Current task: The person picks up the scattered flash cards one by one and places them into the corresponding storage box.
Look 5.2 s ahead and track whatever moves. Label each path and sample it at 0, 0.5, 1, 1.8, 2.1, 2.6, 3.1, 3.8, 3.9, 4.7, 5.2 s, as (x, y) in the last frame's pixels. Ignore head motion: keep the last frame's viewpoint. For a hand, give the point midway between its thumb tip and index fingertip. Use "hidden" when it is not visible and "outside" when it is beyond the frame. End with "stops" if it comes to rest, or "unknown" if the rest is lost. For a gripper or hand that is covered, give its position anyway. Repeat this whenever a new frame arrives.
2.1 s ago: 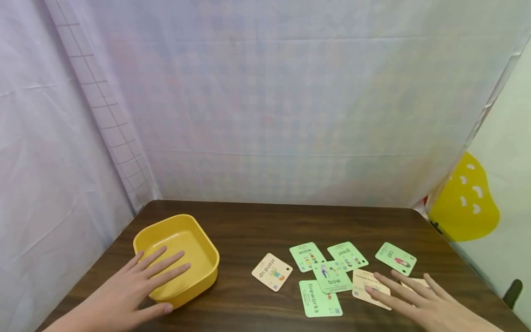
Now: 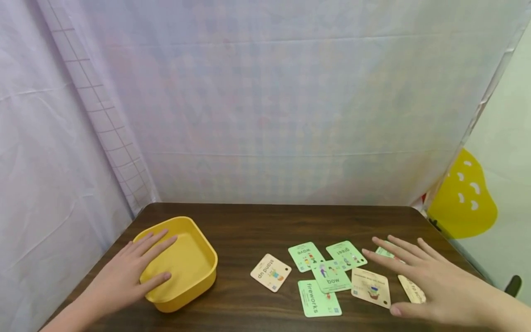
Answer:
left hand: (187, 253) (179, 250) (173, 250) (170, 253) (167, 254) (163, 257) (155, 255) (150, 257) (150, 258) (156, 266) (154, 268)
right hand: (382, 275) (379, 268) (375, 264) (367, 261) (362, 260) (352, 255) unknown

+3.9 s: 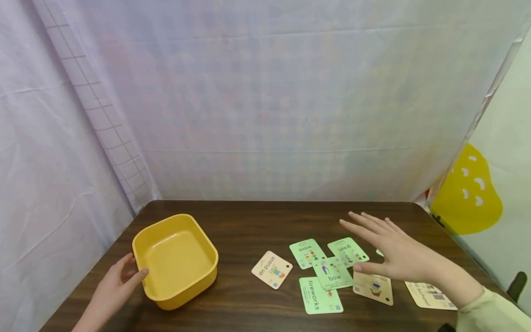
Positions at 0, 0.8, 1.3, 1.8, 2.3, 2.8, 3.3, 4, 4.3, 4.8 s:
yellow plastic storage box: (175, 260) (176, 260) (175, 260) (177, 259) (178, 259) (182, 259) (186, 259) (191, 257) stops
left hand: (151, 256) (157, 263) (155, 266) (157, 265) (158, 264) (162, 262) (167, 260) (173, 256) stops
right hand: (351, 241) (353, 245) (362, 242) (368, 239) (372, 238) (373, 235) (379, 234) (386, 231) (391, 231) (395, 229)

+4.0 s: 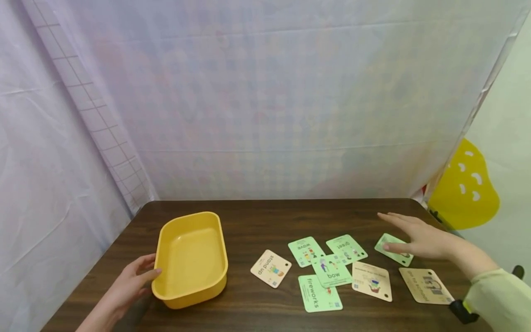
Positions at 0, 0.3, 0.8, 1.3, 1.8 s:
right hand: (384, 228) (389, 228) (393, 225) (395, 223) (396, 221)

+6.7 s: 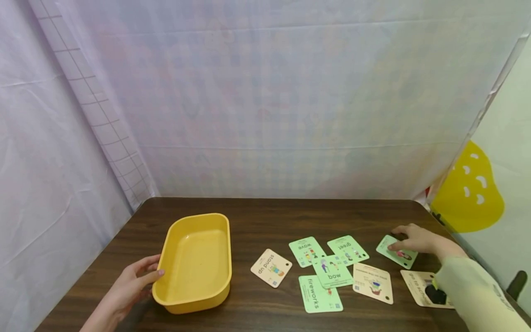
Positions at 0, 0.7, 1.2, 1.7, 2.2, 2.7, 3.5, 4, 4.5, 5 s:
right hand: (395, 237) (396, 241) (396, 242) (395, 242) (396, 242) (395, 242) (404, 244) (403, 249) (401, 248) (398, 244)

